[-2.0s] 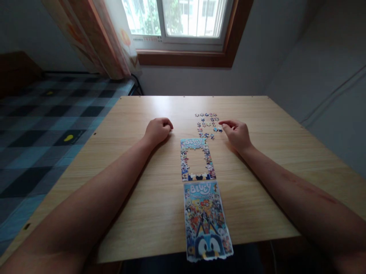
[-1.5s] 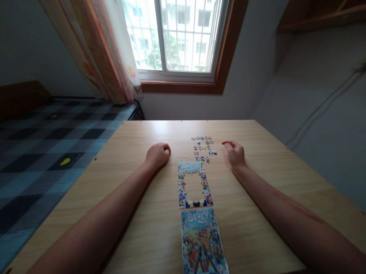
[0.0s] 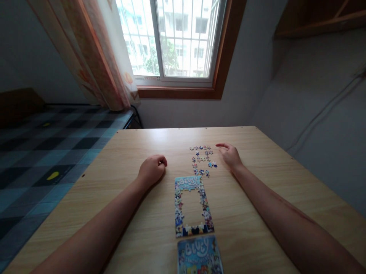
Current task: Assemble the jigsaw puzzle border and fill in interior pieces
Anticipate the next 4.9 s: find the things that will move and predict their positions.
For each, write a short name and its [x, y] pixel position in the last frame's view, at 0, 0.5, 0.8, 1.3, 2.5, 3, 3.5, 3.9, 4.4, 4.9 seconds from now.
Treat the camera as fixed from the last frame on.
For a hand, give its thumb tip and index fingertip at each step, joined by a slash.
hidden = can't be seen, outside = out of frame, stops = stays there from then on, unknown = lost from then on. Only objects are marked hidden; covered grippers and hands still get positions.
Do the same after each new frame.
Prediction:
right hand: [220, 149]/[216, 146] [217, 154]/[213, 153] [220, 166]/[214, 160] [220, 166]/[212, 162] [222, 164]/[215, 162] [224, 165]/[215, 162] [223, 164]/[215, 162] [223, 164]/[217, 164] [222, 164]/[217, 163] [221, 167]/[219, 166]

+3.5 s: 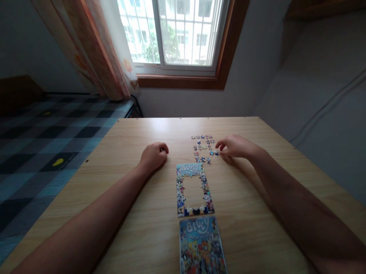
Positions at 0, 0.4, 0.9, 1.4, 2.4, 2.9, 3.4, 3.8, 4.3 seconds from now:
dark blue puzzle piece: [217, 154] [217, 154] [218, 153] [219, 154] [221, 155] [223, 156] [211, 161] [209, 190] [199, 211]
left hand: [163, 153]/[168, 155] [163, 153]/[168, 154] [164, 153]/[168, 155] [163, 153]/[168, 155] [165, 153]/[170, 154] [165, 152]/[171, 152] [175, 154]/[181, 156] [175, 176]/[181, 178] [177, 183]/[183, 185]
right hand: [223, 153]/[216, 151] [224, 153]/[218, 153] [222, 152]/[217, 152] [222, 155]/[220, 154] [226, 157]/[225, 156] [227, 159]/[229, 160] [216, 163]/[217, 166] [215, 188]/[212, 191] [209, 214]/[202, 215]

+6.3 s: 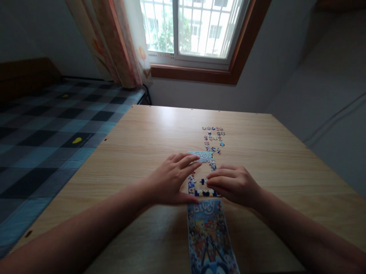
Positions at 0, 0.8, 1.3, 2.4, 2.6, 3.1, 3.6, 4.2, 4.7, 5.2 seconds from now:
dark blue puzzle piece: [202, 181] [195, 188] [195, 188] hidden hidden [195, 186] stops
left hand: [200, 205]/[204, 167] [193, 193]/[200, 168] [191, 191]/[200, 169] [190, 189]/[196, 191] [191, 188]/[197, 191] [196, 211]/[207, 175] [195, 201]/[204, 169] [184, 156]/[187, 151] [181, 154]/[184, 150] unknown
right hand: [210, 188]/[208, 187] [202, 191]/[200, 192] [202, 191]/[199, 192] [215, 183]/[204, 185] [220, 174]/[212, 178] [228, 170]/[220, 175] [236, 149]/[229, 150] [224, 148]/[219, 145] [215, 149]/[211, 145] [214, 151]/[210, 148]

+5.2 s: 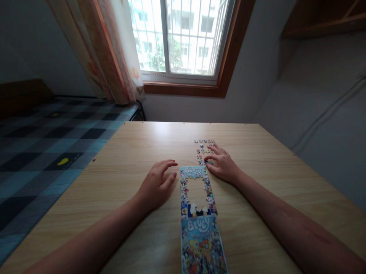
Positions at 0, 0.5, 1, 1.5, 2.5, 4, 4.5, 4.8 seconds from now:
blue and white puzzle piece: [206, 162] [207, 162] [208, 163] [210, 165] [211, 161] [192, 191] [192, 191] [195, 191]
right hand: [208, 165]/[205, 162] [208, 165]/[205, 162] [209, 167]/[207, 164] [210, 167]/[210, 166] [212, 160]/[213, 162] [197, 188]/[197, 185] [196, 192]/[194, 189] [198, 188]/[199, 185]

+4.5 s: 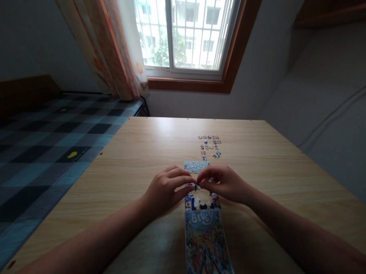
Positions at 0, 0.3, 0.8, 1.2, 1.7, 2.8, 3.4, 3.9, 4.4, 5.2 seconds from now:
blue and white puzzle piece: [196, 185] [199, 185] [228, 161] [226, 158] [224, 151] stops
light blue puzzle piece: [218, 154] [218, 154] [218, 154] [218, 154] [218, 154] [222, 157] [225, 162] [219, 166] [201, 188] [206, 196]
left hand: [194, 187]/[197, 184] [193, 186]/[197, 181] [179, 169]/[184, 168] [178, 169]/[184, 168] [178, 169]/[184, 168] [177, 169]/[183, 169] [177, 169]/[184, 169] [183, 173]/[188, 173] [197, 190]/[198, 184] [198, 196]/[197, 186]
right hand: [200, 185]/[198, 183] [201, 182]/[202, 180] [230, 159]/[225, 160] [225, 160]/[224, 159] [224, 150]/[221, 152] [225, 159]/[222, 156] [227, 163]/[226, 164] [220, 169]/[222, 170] [202, 194]/[206, 191] [203, 193]/[208, 196]

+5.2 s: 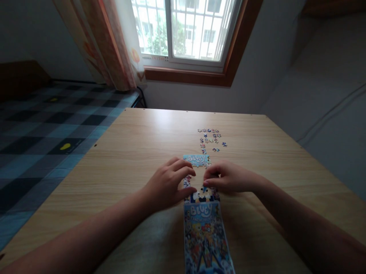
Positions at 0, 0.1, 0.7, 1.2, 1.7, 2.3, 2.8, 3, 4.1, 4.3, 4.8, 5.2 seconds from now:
left hand: [196, 189]/[195, 179] [196, 190]/[195, 179] [193, 191]/[194, 180] [193, 191]/[194, 181] [193, 191]/[194, 181] [193, 190]/[195, 181] [188, 196]/[201, 194] [187, 190]/[201, 187] [177, 142]/[175, 138] [177, 144]/[175, 139] stops
right hand: [202, 186]/[207, 189] [203, 189]/[206, 192] [202, 190]/[200, 191] [202, 191]/[203, 194] [203, 192]/[202, 192] [209, 160]/[210, 164] [235, 134]/[234, 138] [235, 133]/[233, 137] [208, 135]/[206, 135] [205, 133]/[206, 134] [206, 137]/[207, 134] unknown

